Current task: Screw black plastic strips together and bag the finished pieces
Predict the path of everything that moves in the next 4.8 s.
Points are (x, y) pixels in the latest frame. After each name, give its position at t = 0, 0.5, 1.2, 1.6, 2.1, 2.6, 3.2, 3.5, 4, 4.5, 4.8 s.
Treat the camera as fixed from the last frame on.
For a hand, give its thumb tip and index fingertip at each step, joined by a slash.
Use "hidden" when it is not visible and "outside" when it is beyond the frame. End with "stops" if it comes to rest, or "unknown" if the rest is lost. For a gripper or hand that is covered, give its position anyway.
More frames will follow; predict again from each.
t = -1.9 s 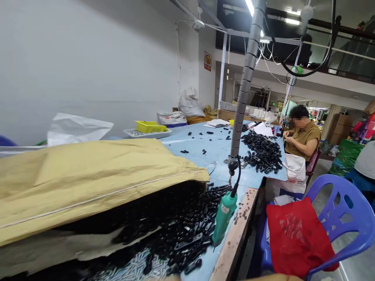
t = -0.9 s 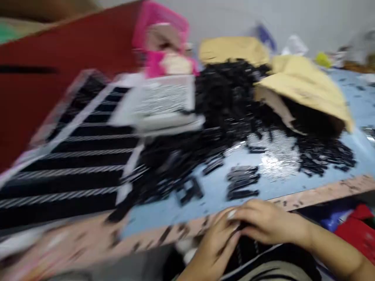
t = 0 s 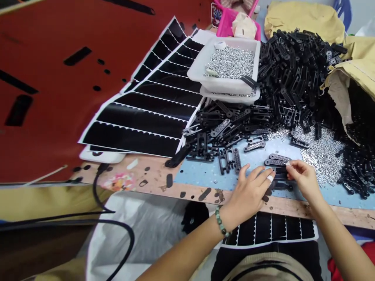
left hand: (257, 192)/(276, 176) (265, 187)/(279, 172) (270, 178)/(279, 174) (262, 177)/(271, 165) (263, 178)/(273, 165) (265, 174)/(274, 165) (267, 170)/(275, 160) (267, 173)/(275, 162) (269, 173)/(276, 161) (281, 189)/(277, 154) (278, 182)/(280, 160)
right hand: (286, 166)/(286, 167) (286, 168)/(287, 169) (280, 178)/(275, 175) (280, 162)/(279, 164) (279, 162)/(279, 165) (279, 164)/(282, 157) (285, 157)/(285, 158) (283, 157)/(284, 159) (284, 156)/(284, 158) (284, 168)/(282, 154) (286, 173)/(283, 156)

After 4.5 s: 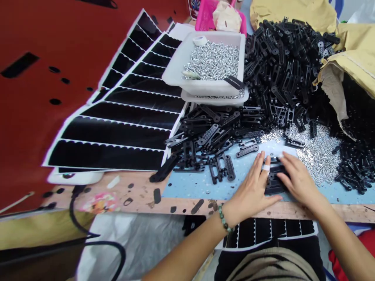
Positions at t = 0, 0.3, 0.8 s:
left hand: (278, 194)/(272, 159) (275, 186)/(275, 164) (279, 192)/(279, 160)
right hand: (280, 172)/(277, 158) (283, 176)/(279, 159) (291, 178)/(284, 170)

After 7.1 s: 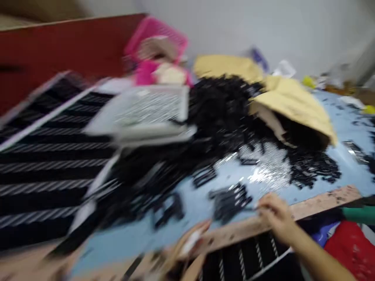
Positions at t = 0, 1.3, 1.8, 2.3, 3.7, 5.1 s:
bunch of assembled black plastic strips: (230, 202) (227, 208) (225, 210) (229, 208) (228, 211) (235, 201)
left hand: (224, 231)/(229, 214) (218, 259)/(231, 230) (211, 255)/(217, 228) (220, 254)/(224, 226) (222, 240)/(223, 217) (282, 249)/(281, 228)

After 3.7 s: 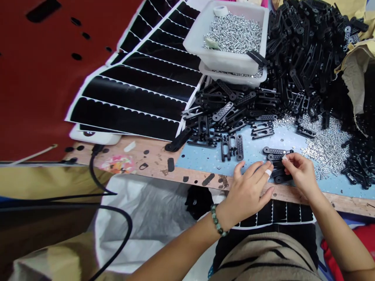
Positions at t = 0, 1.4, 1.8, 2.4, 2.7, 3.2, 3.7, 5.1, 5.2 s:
bunch of assembled black plastic strips: (279, 165) (285, 159) (285, 159) (285, 159) (285, 159) (285, 159) (277, 165) stops
left hand: (273, 186)/(276, 169) (305, 213)/(309, 198) (298, 224)/(310, 207) (296, 228)/(311, 209) (318, 231)/(319, 224) (302, 208)/(314, 202) (269, 177)/(274, 163) (262, 167)/(268, 154) (263, 168)/(270, 155)
right hand: (282, 160)/(282, 162) (309, 187)/(309, 182) (323, 202)/(321, 198) (304, 218)/(306, 209) (333, 228)/(327, 218) (310, 207)/(314, 207) (283, 155)/(283, 157) (277, 150)/(277, 152) (275, 149)/(274, 152)

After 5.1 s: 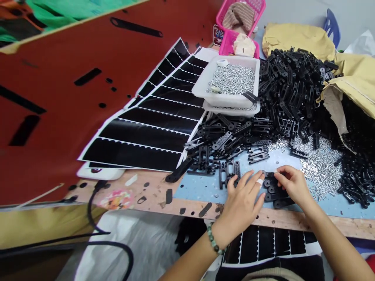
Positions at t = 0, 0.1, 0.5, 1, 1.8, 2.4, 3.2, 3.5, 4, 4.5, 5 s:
bunch of assembled black plastic strips: (275, 190) (275, 190) (276, 191) (276, 189) (283, 187) (167, 252) hidden hidden hidden hidden hidden
slotted black plastic strip: (299, 153) (299, 153) (299, 153) (299, 153) (299, 153) (298, 152) (300, 166) (302, 172) (291, 180) (289, 166) (283, 165)
short black plastic link: hidden hidden hidden hidden hidden hidden (337, 154) (314, 174) (300, 179) (296, 171) (290, 170)
left hand: (261, 192)/(267, 178) (262, 193)/(268, 179) (263, 191)/(269, 178) (271, 191)/(277, 179) (286, 198)/(286, 176) (175, 257)/(152, 227) (306, 170)/(302, 170) (308, 176)/(307, 173) (294, 180)/(289, 183) (289, 167)/(291, 167) (287, 165)/(288, 167)
right hand: (275, 173)/(275, 175) (273, 172)/(273, 175) (272, 172)/(272, 175) (281, 186)/(278, 175) (291, 191)/(286, 178) (305, 157)/(304, 150) (337, 156)/(337, 155) (320, 175)/(314, 173) (304, 178)/(298, 174) (300, 173)/(298, 168) (293, 174)/(290, 169)

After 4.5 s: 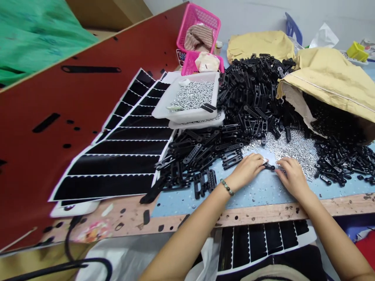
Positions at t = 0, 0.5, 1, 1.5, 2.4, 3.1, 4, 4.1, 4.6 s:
slotted black plastic strip: (265, 165) (261, 165) (262, 163) (262, 164) (264, 167) (263, 167) (260, 163) (263, 168) (260, 173)
short black plastic link: (272, 168) (267, 169) (268, 168) (268, 167) (270, 172) (269, 171) (270, 167) (270, 172) (266, 178)
left hand: (265, 166)/(268, 166) (262, 165)/(265, 167) (262, 163)/(267, 164) (262, 164)/(269, 162) (260, 166)/(264, 169) (261, 166)/(264, 167) (260, 167)/(264, 165) (262, 169)/(266, 169) (259, 173)/(263, 174)
right hand: (276, 169)/(274, 165) (270, 171)/(267, 168) (269, 172)/(268, 170) (268, 171)/(268, 168) (268, 174)/(267, 172) (313, 181)/(320, 171) (279, 169)/(275, 164) (274, 174)/(270, 170) (316, 151)/(313, 142)

